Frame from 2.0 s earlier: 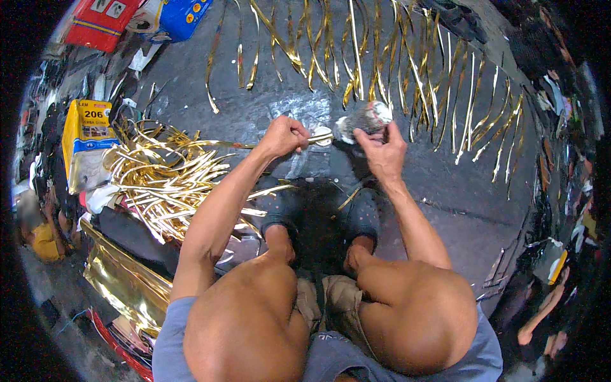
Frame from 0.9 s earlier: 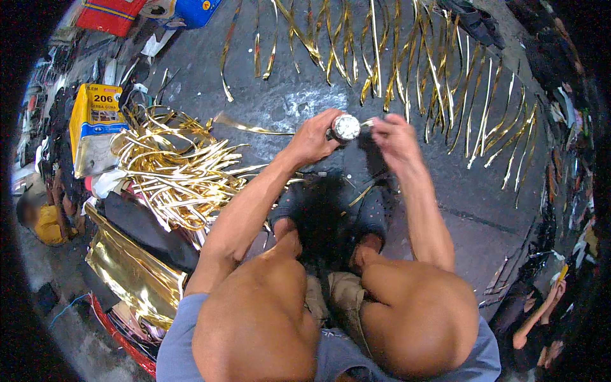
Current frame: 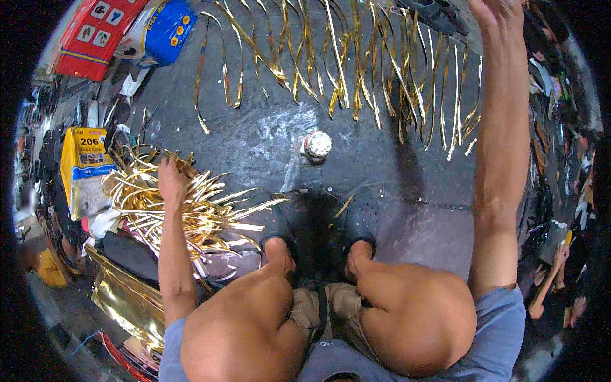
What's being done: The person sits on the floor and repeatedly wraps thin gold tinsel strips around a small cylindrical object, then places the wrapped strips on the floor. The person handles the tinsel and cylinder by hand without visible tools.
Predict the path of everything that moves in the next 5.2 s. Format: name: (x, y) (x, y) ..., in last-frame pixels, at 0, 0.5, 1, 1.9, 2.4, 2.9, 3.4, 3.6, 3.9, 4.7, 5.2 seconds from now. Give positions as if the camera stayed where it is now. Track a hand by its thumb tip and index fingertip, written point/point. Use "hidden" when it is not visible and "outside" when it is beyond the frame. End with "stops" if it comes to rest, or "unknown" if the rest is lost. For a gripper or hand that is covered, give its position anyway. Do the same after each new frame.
small cylindrical glue bottle: (316, 145) (316, 145) (313, 147) (350, 133) (309, 139) (313, 143) (312, 143) (318, 140) (320, 143) (312, 146) (321, 145)
thin gold strip: (420, 8) (367, 60) hidden hidden hidden hidden hidden hidden hidden hidden hidden
thin gold strip: hidden (166, 161) (177, 169) (214, 173) (223, 161) (235, 154) (328, 142) (384, 137) (408, 69) (195, 60) (181, 84)
thin gold strip: hidden hidden hidden hidden hidden hidden hidden hidden hidden (150, 167) (196, 188)
left hand: (179, 174)/(174, 158) (170, 173)/(171, 157) (189, 168)/(189, 160) (277, 175)/(287, 165) (289, 151)/(288, 144) (314, 159)/(311, 131) (314, 157)/(311, 132) (318, 155)/(314, 130) (317, 159)/(316, 131) (177, 183)/(175, 174) (228, 161)/(229, 156)
right hand: outside (385, 97)/(382, 96) (318, 164)/(325, 132) (336, 142)/(359, 134) (304, 155)/(319, 129) (329, 151)/(333, 137) (384, 128)/(394, 121) (512, 135)/(493, 95) (546, 53)/(518, 25) (191, 66)/(196, 59) (332, 153)/(329, 117)

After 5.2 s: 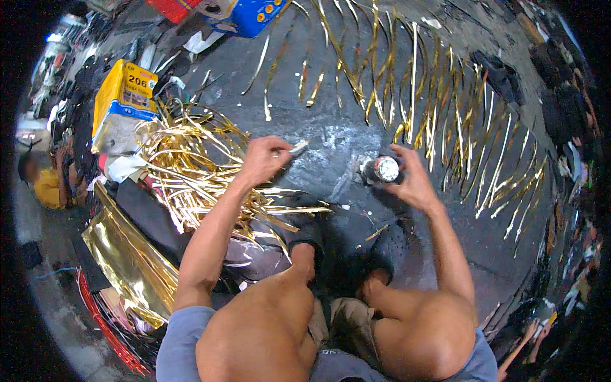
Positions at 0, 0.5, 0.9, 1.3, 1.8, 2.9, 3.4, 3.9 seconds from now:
small cylindrical glue bottle: (382, 170) (387, 151) (425, 164) (381, 164) (372, 166) (383, 169) stops
thin gold strip: (250, 167) (276, 172) (277, 160) (289, 158) (298, 155) hidden hidden (325, 58)
left hand: (290, 153)/(291, 148) (334, 173)/(345, 163) (348, 174)/(351, 169) (352, 166)/(353, 163) (373, 183)/(377, 155) (367, 175)/(377, 153) (245, 141)/(246, 130) (255, 140)/(255, 134)
right hand: (390, 181)/(399, 147) (375, 156)/(395, 144) (414, 165)/(432, 161) (371, 171)/(393, 154) (381, 178)/(391, 165) unknown

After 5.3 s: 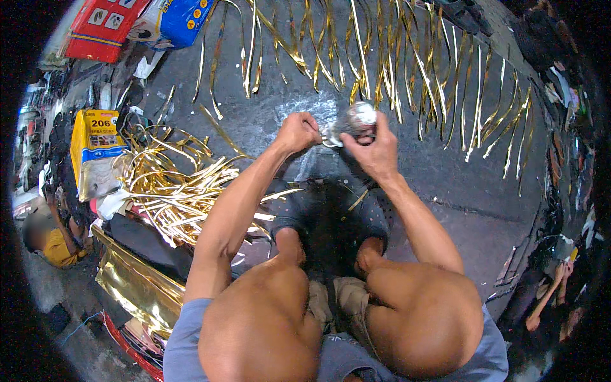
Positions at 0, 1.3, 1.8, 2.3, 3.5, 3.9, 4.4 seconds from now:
small cylindrical glue bottle: (356, 121) (340, 130) (342, 134) (342, 134) (342, 126) (359, 120) (334, 135)
thin gold strip: (243, 155) (406, 133) (329, 59) (272, 21) hidden hidden hidden
thin gold strip: hidden hidden hidden (184, 143) (238, 161) (240, 146) (241, 141)
left hand: (316, 138)/(314, 131) (337, 146)/(335, 119) (219, 137)/(222, 123) (213, 141)/(217, 127) (300, 158)/(311, 146) (316, 140)/(317, 128) (334, 152)/(334, 119)
right hand: (343, 136)/(363, 115) (545, 147)/(545, 119) unknown

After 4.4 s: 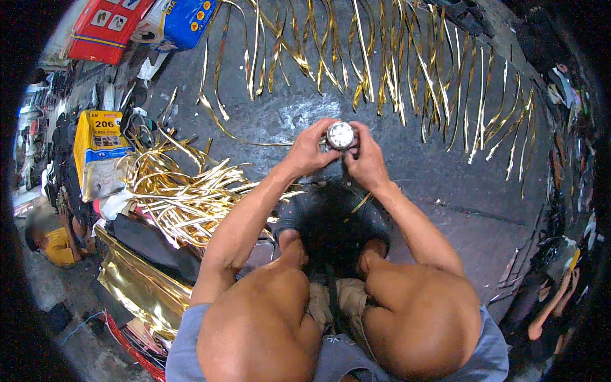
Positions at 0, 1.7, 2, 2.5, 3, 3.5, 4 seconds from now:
small cylindrical glue bottle: (340, 137) (350, 137) (350, 137) (346, 136) (352, 120) (356, 126) (341, 136)
thin gold strip: (246, 142) hidden (298, 12) (312, 46) stops
thin gold strip: hidden (166, 133) (167, 130) (272, 121) (286, 154) (266, 152) (259, 129)
left hand: (339, 154)/(340, 121) (178, 138)/(174, 140) (175, 126)/(170, 131) (272, 119)/(273, 108) (313, 152)/(323, 134) (320, 143)/(322, 141) (342, 152)/(341, 119)

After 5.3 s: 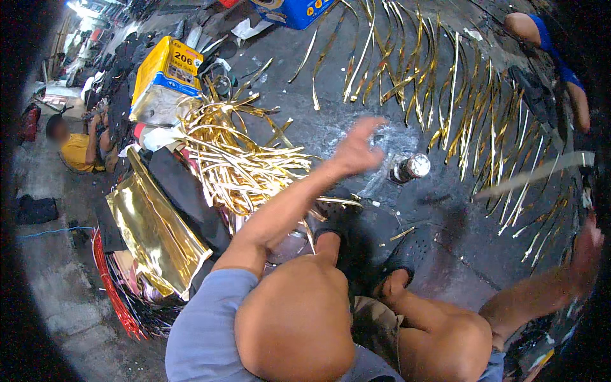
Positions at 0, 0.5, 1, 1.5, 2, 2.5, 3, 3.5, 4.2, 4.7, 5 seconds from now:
small cylindrical glue bottle: (411, 168) (411, 168) (411, 168) (444, 168) (448, 177) (407, 163) (404, 163) (401, 163) (400, 168) stops
thin gold strip: hidden (237, 115) (251, 113) (354, 167) (341, 189) (327, 160) (323, 158) (473, 184) (441, 104) (428, 81) hidden
thin gold strip: hidden hidden hidden (306, 89) (306, 89) (306, 89) (306, 89) (306, 89) (306, 89) (296, 84) (327, 103)
left hand: (378, 150)/(382, 126) (236, 112)/(236, 108) (270, 115)/(268, 111) (382, 164)/(387, 159) (382, 180)/(388, 168) (388, 163)/(401, 142) (404, 177)/(408, 154) (403, 174)/(407, 153) (292, 84)/(286, 71) (280, 92)/(275, 89) (327, 121)/(316, 125)

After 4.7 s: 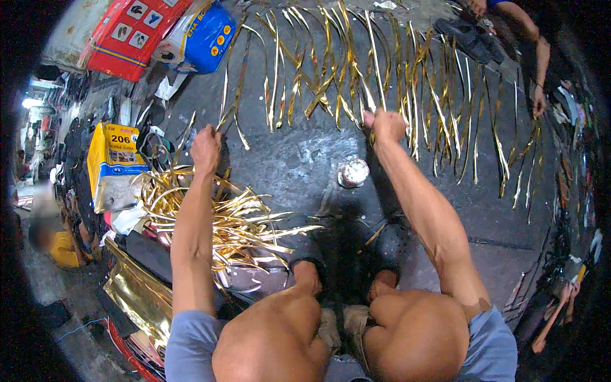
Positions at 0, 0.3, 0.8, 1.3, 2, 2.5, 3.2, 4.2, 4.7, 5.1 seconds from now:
small cylindrical glue bottle: (353, 173) (357, 171) (399, 156) (407, 162) (358, 171) (356, 170) (356, 172) (358, 174) (390, 156) (396, 161)
thin gold strip: (212, 138) (226, 165) (311, 193) (296, 195) (278, 189) (286, 187) (461, 79) (376, 91) hidden hidden
thin gold strip: hidden hidden hidden hidden hidden hidden hidden (247, 194) (288, 190) (303, 209)
left hand: (218, 136)/(212, 134) (266, 152)/(256, 161) (333, 179)/(335, 163) (333, 183)/(336, 178) (358, 186)/(358, 156) (353, 180)/(357, 157) (350, 183)/(359, 157) (289, 177)/(279, 176) (327, 174)/(332, 163) (339, 189)/(347, 180)
right hand: (373, 111)/(376, 120) (364, 185)/(370, 160) (390, 158)/(411, 149) (396, 165)/(418, 156) (364, 184)/(374, 157) (378, 168)/(386, 158) unknown

